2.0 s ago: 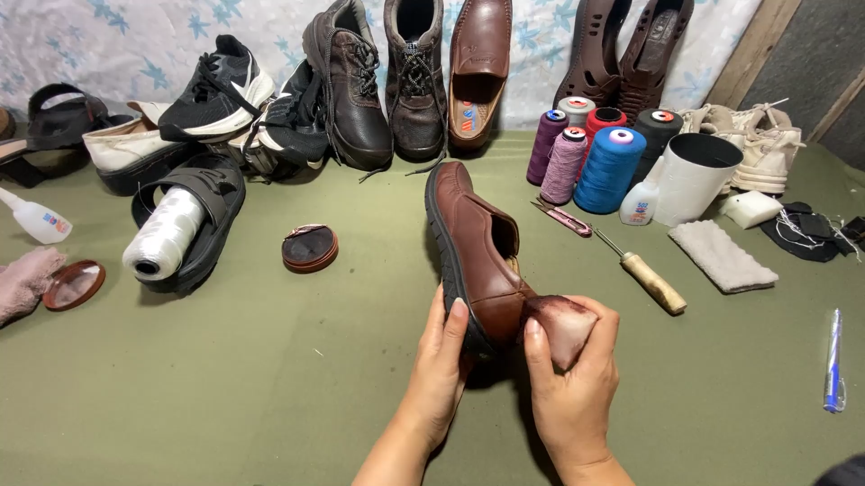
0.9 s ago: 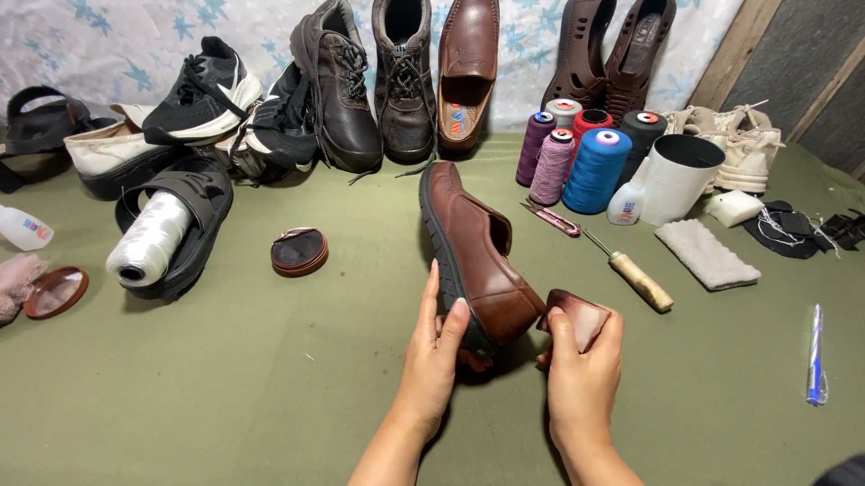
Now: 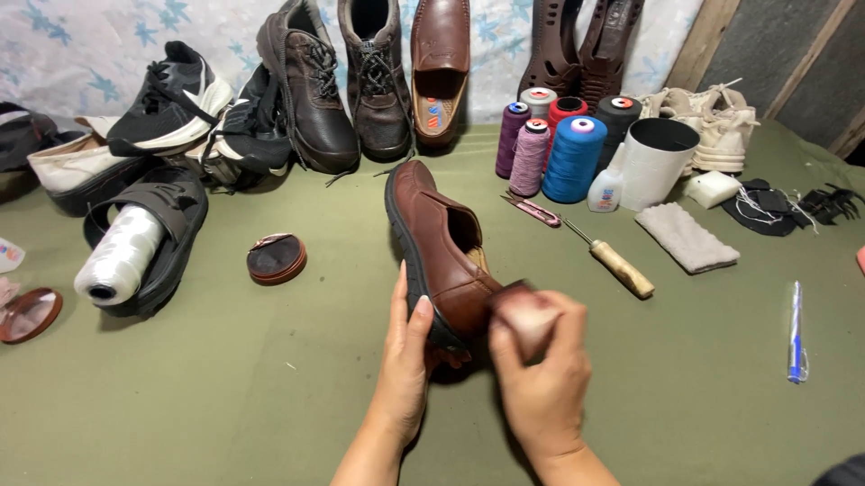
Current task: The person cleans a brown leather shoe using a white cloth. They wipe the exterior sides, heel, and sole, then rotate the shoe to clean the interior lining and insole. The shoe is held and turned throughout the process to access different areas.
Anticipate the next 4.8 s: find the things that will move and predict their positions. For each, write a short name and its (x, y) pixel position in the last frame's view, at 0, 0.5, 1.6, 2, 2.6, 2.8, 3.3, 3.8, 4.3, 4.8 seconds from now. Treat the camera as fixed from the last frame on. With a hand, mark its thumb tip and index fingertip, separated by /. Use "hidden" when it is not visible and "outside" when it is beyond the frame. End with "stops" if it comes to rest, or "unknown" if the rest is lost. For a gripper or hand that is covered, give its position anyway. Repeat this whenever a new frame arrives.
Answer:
polish-stained white sponge: (523, 316) (511, 325) (515, 320) (488, 332) (487, 339) (506, 322) (486, 337) (486, 338) (503, 326) (503, 323)
left hand: (426, 302)/(406, 263) (417, 299)/(410, 259) (414, 298)/(419, 262) (407, 297)/(407, 255) (419, 299)/(413, 261) stops
right hand: (499, 325)/(539, 300) (486, 338)/(527, 305) (492, 338)/(533, 304) (462, 345)/(499, 319) (465, 351)/(498, 322) (484, 337)/(523, 312) (462, 350)/(498, 321) (469, 348)/(498, 310) (480, 340)/(516, 302) (483, 338)/(517, 300)

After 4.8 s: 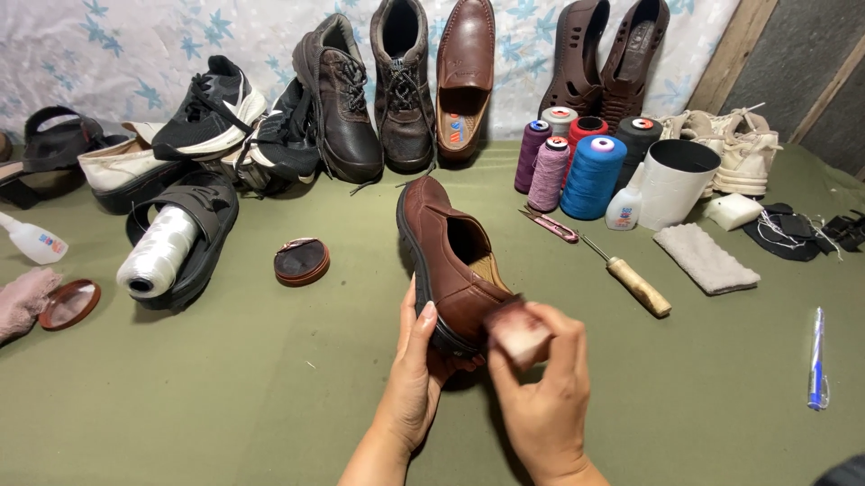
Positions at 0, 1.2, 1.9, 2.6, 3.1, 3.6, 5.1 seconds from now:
brown leather slip-on shoe: (450, 266) (451, 266) (451, 266) (456, 259) (458, 257) (465, 257) (468, 261)
polish-stained white sponge: (518, 332) (535, 325) (531, 328) (545, 324) (509, 342) (534, 330) (530, 351)
left hand: (431, 307)/(427, 272) (431, 305)/(429, 270) (432, 307)/(430, 270) (459, 316)/(421, 270) (455, 313)/(421, 271) (473, 320)/(433, 270) (449, 309)/(431, 274)
right hand: (497, 346)/(532, 310) (510, 338)/(552, 305) (507, 338)/(545, 308) (519, 326)/(556, 305) (487, 347)/(517, 318) (512, 328)/(537, 304) (511, 358)/(528, 340)

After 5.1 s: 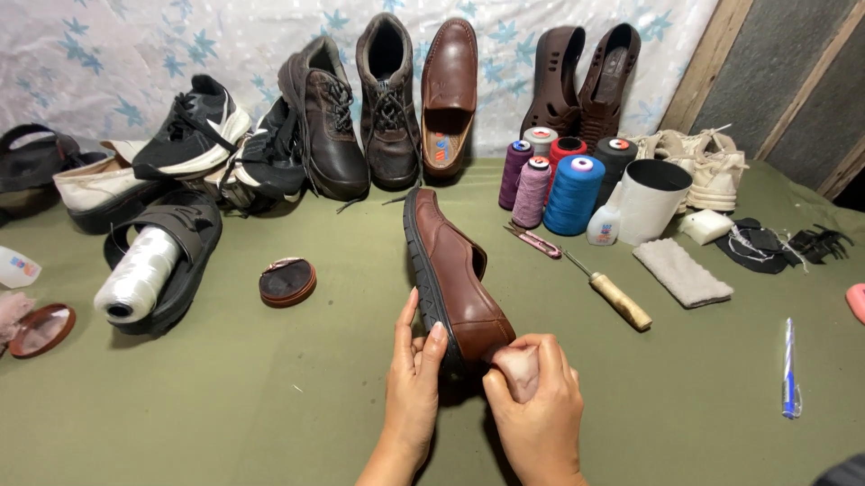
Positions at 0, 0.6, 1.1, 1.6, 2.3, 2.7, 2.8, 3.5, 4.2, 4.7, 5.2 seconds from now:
brown leather slip-on shoe: (454, 281) (444, 272) (441, 281) (432, 281) (445, 282) (435, 282) (434, 282) (432, 284) (438, 282) (437, 282) (423, 285)
polish-stained white sponge: (516, 369) (460, 318) (463, 382) (506, 319) (511, 369) (528, 332) (513, 325) (504, 364) (487, 370) (488, 374) (498, 360)
left hand: (436, 330)/(418, 294) (431, 329)/(418, 292) (414, 325)/(409, 294) (407, 326)/(407, 294) (421, 327)/(413, 296) (409, 327)/(406, 294) (409, 327)/(406, 294) (401, 328)/(403, 296) (412, 327)/(406, 296) (408, 327)/(406, 297) (396, 328)/(406, 299)
right hand: (498, 377)/(514, 358) (442, 332)/(467, 312) (454, 383)/(469, 364) (481, 327)/(503, 301) (497, 380)/(509, 357) (496, 346)/(531, 311) (487, 339)/(516, 299) (490, 380)/(502, 347) (473, 379)/(492, 351) (469, 379)/(493, 353) (483, 380)/(505, 337)

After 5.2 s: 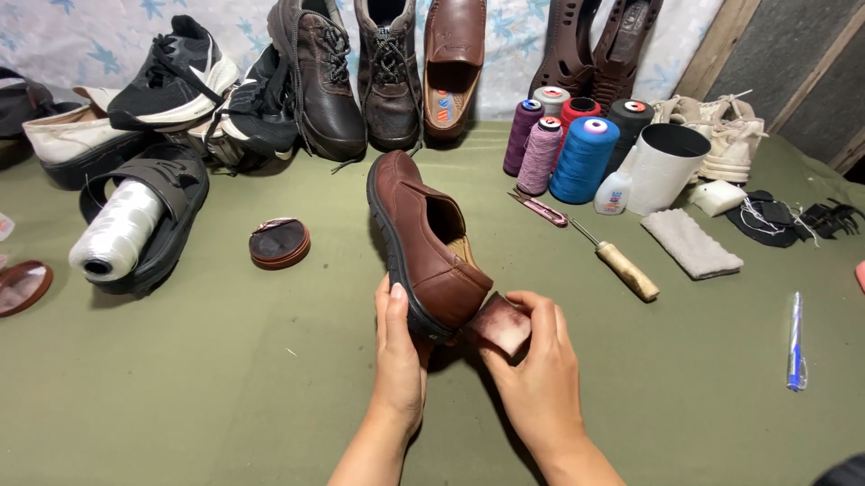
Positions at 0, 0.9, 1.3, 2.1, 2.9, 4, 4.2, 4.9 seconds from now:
brown leather slip-on shoe: (424, 246) (439, 241) (448, 243) (440, 242) (425, 250) (419, 260) (425, 257) (430, 262)
polish-stained white sponge: (500, 325) (482, 351) (509, 325) (497, 327) (507, 313) (498, 302) (500, 304) (505, 310)
left hand: (396, 289)/(406, 261) (421, 292)/(418, 267) (432, 294)/(420, 265) (419, 290)/(416, 264) (389, 286)/(429, 280) (370, 285)/(437, 272) (396, 287)/(423, 261) (403, 293)/(453, 282)
right hand: (484, 345)/(509, 302) (459, 356)/(496, 304) (489, 331)/(514, 306) (481, 340)/(501, 298) (501, 334)/(532, 287) (494, 327)/(518, 274) (495, 326)/(526, 282) (497, 320)/(508, 295)

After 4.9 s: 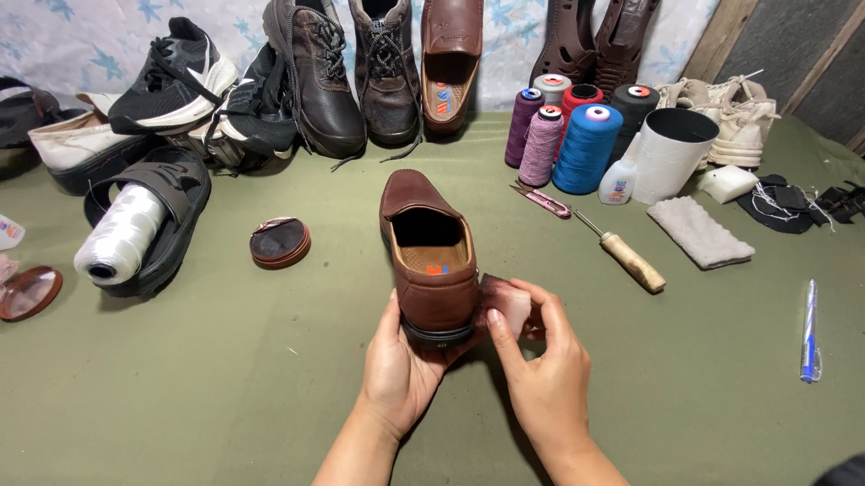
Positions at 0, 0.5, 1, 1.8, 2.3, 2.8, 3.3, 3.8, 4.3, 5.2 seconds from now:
brown leather slip-on shoe: (428, 258) (433, 254) (427, 245) (440, 245) (449, 249) (437, 250) (446, 249) (442, 248) (441, 249) (431, 247)
polish-stained white sponge: (504, 305) (500, 309) (520, 317) (506, 320) (505, 349) (545, 313) (527, 330) (517, 319) (535, 318) (489, 342)
left hand: (401, 290)/(452, 277) (404, 282)/(449, 267) (408, 285)/(390, 242) (437, 290)/(401, 250) (436, 291)/(407, 251) (426, 290)/(398, 253) (434, 295)/(404, 254) (430, 295)/(401, 255) (429, 295)/(401, 255) (414, 297)/(391, 259)
right hand: (496, 315)/(507, 290) (496, 320)/(513, 293) (502, 322)/(530, 297) (493, 325)/(513, 298) (497, 347)/(503, 338) (531, 323)/(563, 297) (517, 341)/(526, 316) (504, 332)/(527, 302) (521, 328)/(540, 302) (479, 355)/(499, 320)

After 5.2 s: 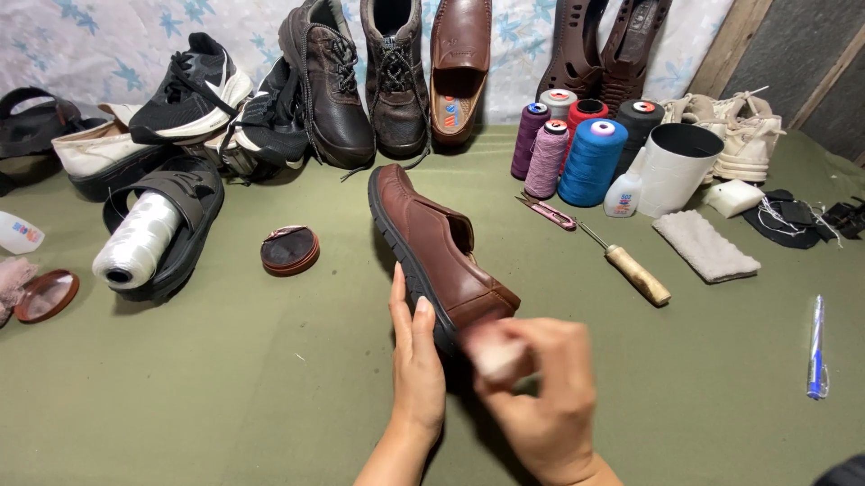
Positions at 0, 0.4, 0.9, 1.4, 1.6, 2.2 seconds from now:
polish-stained white sponge: (493, 351) (493, 348) (492, 354) (493, 345) (533, 326) (477, 361)
right hand: (483, 363)/(504, 329) (479, 355)/(500, 325) (481, 364)/(504, 330) (474, 354)/(504, 318) (504, 343)/(533, 314) (464, 370)/(484, 337)

